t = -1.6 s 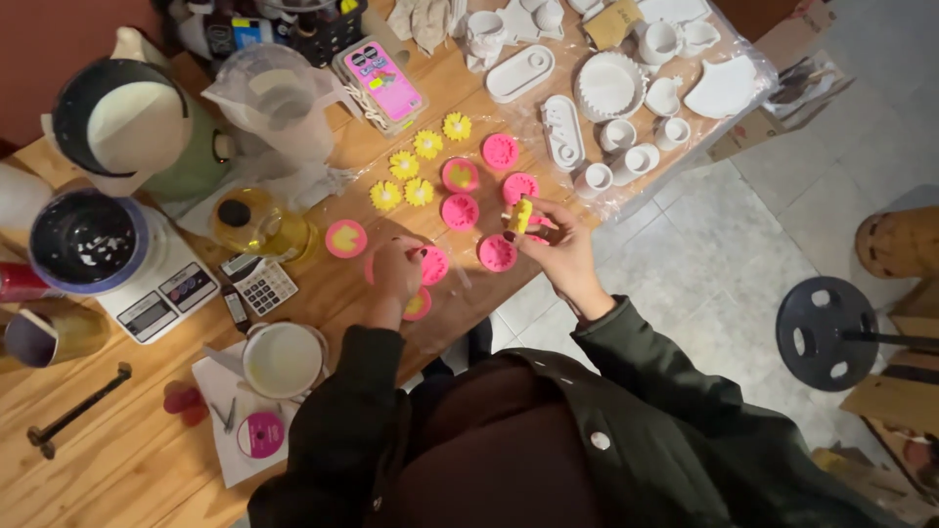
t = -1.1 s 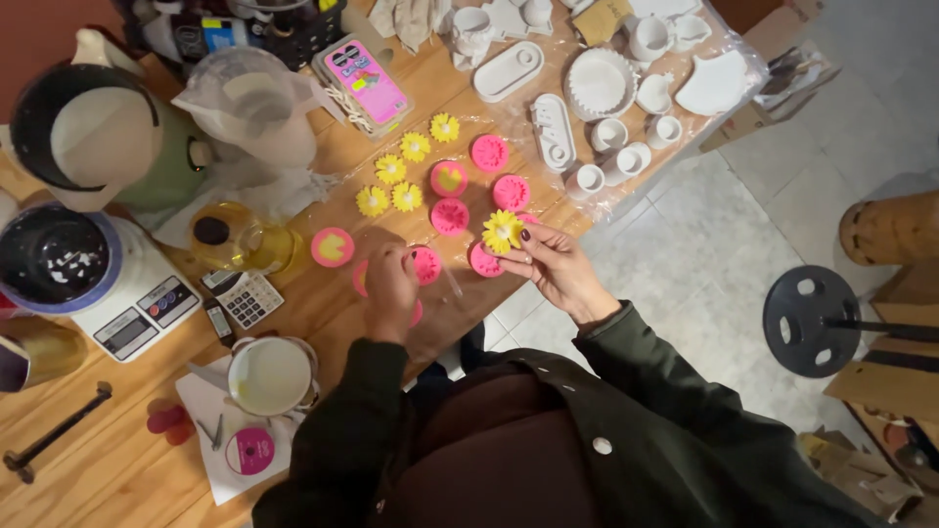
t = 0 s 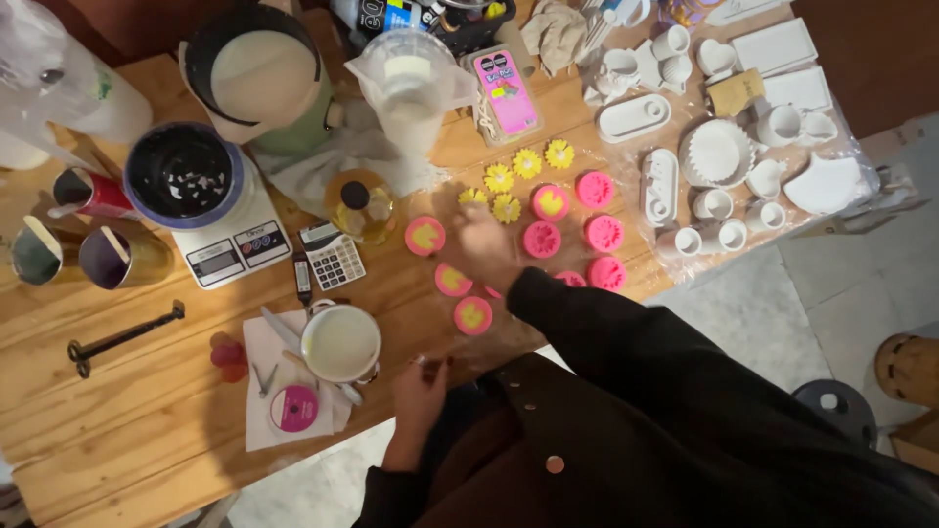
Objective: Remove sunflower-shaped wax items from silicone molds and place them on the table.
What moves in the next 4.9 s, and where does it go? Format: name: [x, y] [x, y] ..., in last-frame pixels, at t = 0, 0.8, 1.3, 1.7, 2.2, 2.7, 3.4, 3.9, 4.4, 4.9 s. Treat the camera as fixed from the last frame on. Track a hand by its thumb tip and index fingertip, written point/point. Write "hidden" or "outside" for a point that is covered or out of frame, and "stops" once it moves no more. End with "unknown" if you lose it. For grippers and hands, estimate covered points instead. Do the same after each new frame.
pink silicone mold with yellow wax: [472, 315] [518, 317] [618, 326] [634, 344] [628, 339] [638, 345] [631, 347] [633, 321] [632, 309] [631, 317]
left hand: [448, 363]/[438, 364] [526, 348]/[517, 326] [661, 370]/[655, 347] [701, 399]/[699, 378] [668, 364]/[678, 362] [718, 383]/[703, 372] [702, 369]/[700, 365] [677, 331]/[680, 339] [717, 345]/[709, 338] [677, 333]/[683, 331]
right hand: [439, 247]/[452, 215] [546, 339]/[543, 318] [696, 378]/[691, 353] [719, 401]/[709, 368] [739, 404]/[710, 363] [730, 409]/[744, 363] [725, 403]/[730, 356] [733, 377]/[734, 329] [715, 364]/[719, 332] [729, 369]/[715, 330]

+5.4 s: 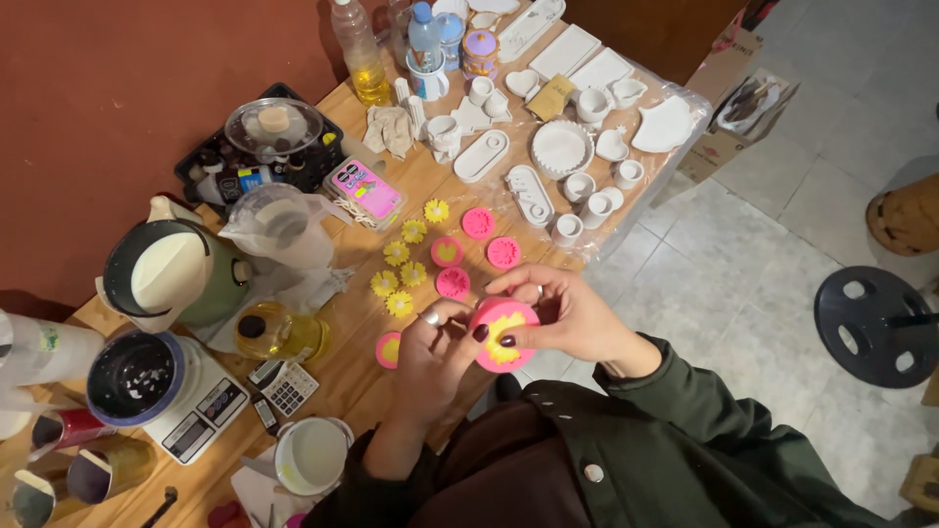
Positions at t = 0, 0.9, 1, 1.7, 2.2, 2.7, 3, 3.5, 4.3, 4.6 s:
pink silicone mold with yellow wax: [503, 334] [487, 316] [486, 320] [498, 349] [477, 302] [486, 308] [480, 321] [484, 310] [482, 316] [492, 328]
left hand: [481, 332]/[479, 324] [446, 321]/[458, 322] [436, 322]/[447, 324] [463, 334]/[469, 342] [439, 313]/[451, 307] [453, 307]/[464, 303] [432, 310]/[452, 299] [448, 324]/[457, 313] [444, 316]/[454, 307] [461, 322]/[467, 304]
right hand: [509, 339]/[497, 301] [488, 332]/[477, 309] [492, 335]/[479, 313] [507, 369]/[489, 335] [488, 319]/[481, 298] [497, 316]/[486, 293] [497, 330]/[486, 305] [497, 320]/[487, 294] [501, 327]/[488, 302] [510, 322]/[500, 298]

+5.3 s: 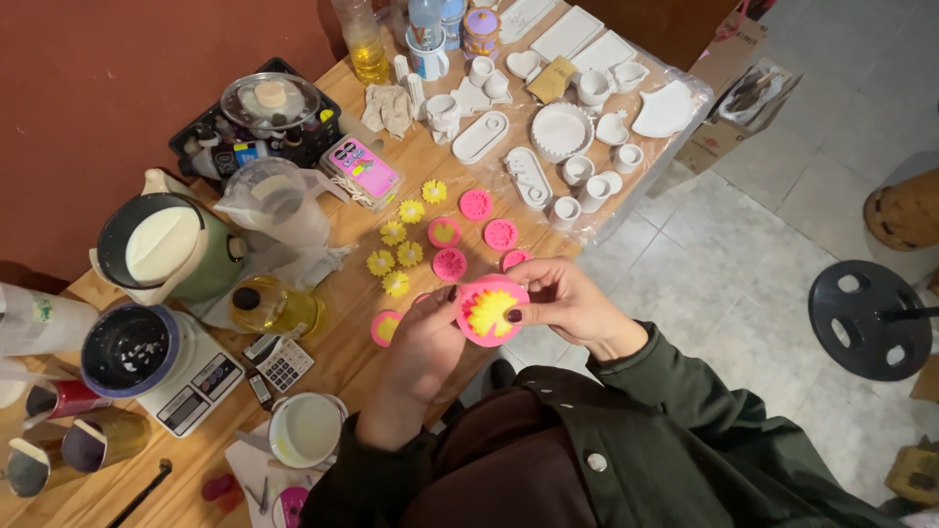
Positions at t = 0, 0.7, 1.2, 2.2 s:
pink silicone mold with yellow wax: [491, 311] [494, 288] [499, 302] [486, 287]
left hand: [456, 299]/[472, 288] [465, 292]/[469, 277] [463, 300]/[475, 276] [448, 291]/[464, 268]
right hand: [514, 316]/[500, 289] [509, 291]/[500, 271] [518, 304]/[502, 280] [520, 283]/[505, 270]

